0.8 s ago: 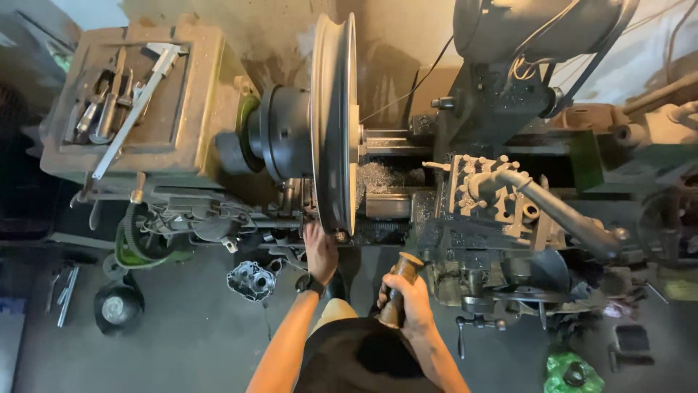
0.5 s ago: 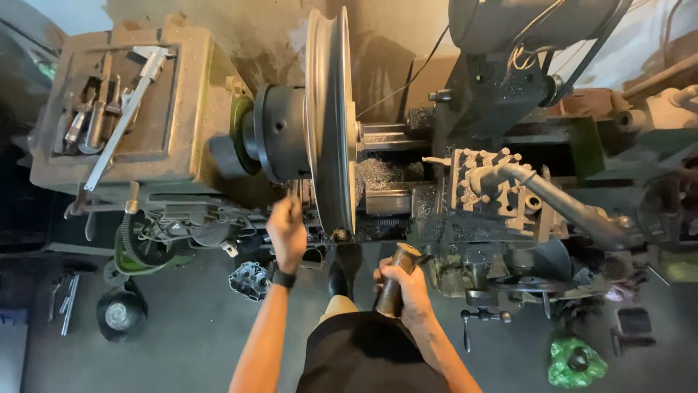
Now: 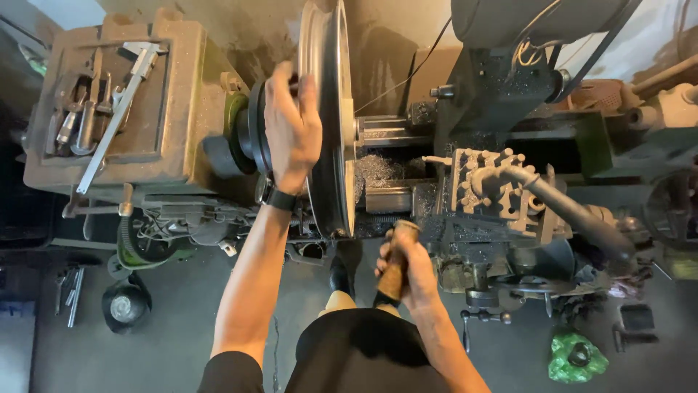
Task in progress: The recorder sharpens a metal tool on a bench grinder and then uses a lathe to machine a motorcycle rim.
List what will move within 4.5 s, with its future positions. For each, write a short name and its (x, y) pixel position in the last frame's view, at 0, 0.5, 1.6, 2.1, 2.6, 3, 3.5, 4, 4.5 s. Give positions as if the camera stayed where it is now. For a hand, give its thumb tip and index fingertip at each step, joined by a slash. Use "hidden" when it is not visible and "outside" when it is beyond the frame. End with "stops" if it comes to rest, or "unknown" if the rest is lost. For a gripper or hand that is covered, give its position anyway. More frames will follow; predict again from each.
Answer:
thick brass-colored metal cylinder: (396, 264) (398, 249) (334, 158) (253, 70) (245, 68) (268, 182) (329, 271) hidden hidden
round black lathe chuck: (262, 129) (274, 122) (276, 133) stops
left hand: (309, 78)/(303, 78) (313, 201)/(315, 184) (281, 192)/(295, 187) (290, 164)/(306, 151) (289, 170)/(305, 154) (291, 196)/(305, 194) (330, 217)/(317, 218) (301, 234)/(286, 237) (229, 251)/(241, 252)
right hand: (410, 229)/(393, 234) (390, 230)/(392, 236) (354, 169)/(359, 134) (236, 71)/(240, 64) (233, 74)/(235, 67) (248, 184)/(258, 180) (315, 275)/(323, 264) (377, 146)/(377, 165) (331, 110)/(335, 121)

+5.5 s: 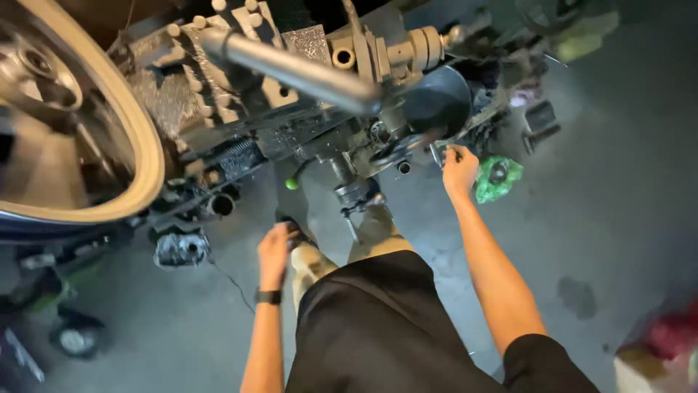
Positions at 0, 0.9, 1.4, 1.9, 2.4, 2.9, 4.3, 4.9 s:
cross-slide crank handle: (360, 205) (365, 207) (353, 212) (342, 218) (337, 219) (337, 219) (317, 228) (319, 222)
lathe carriage handwheel: (410, 147) (418, 154) (417, 156) (383, 170) (385, 154) stops
small lathe switch lever: hidden hidden hidden hidden (55, 256) (83, 248) (41, 275) (41, 275)
left hand: (281, 226)/(289, 226) (371, 208)/(345, 205) (359, 216)/(354, 218) (349, 222)/(353, 224) (234, 240)/(246, 243) (79, 247)/(82, 239) (229, 235)/(245, 238) (194, 243)/(209, 244)
right hand: (449, 148)/(446, 146) (406, 182)/(404, 189) (370, 178)/(372, 179) (394, 148)/(400, 147) (441, 180)/(437, 176) (227, 233)/(210, 231) (317, 211)/(316, 203) (285, 216)/(291, 206)

